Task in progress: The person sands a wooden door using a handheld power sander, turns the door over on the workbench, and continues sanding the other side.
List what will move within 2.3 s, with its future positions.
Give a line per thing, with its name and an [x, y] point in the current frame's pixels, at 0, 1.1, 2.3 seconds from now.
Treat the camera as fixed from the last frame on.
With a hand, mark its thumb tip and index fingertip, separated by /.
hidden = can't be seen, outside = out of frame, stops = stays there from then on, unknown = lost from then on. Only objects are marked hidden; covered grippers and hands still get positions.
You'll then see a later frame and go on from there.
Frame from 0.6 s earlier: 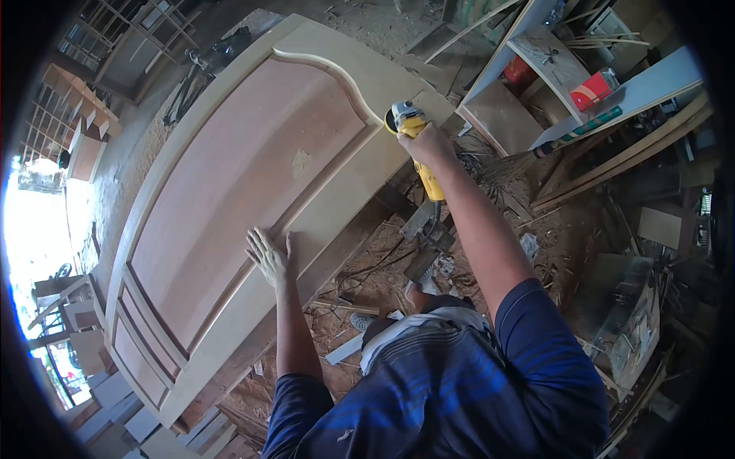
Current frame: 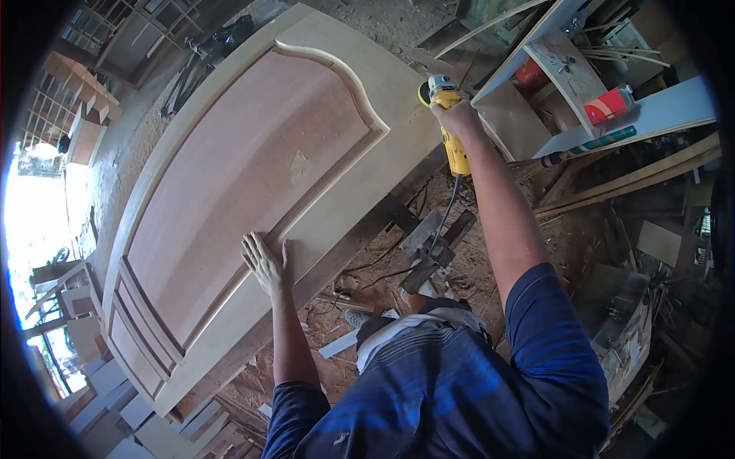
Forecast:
yellow handheld power sander: [448, 123] [466, 135] [348, 229]
right hand: [432, 105]/[455, 109] [449, 116]/[471, 120] [331, 233]/[355, 213]

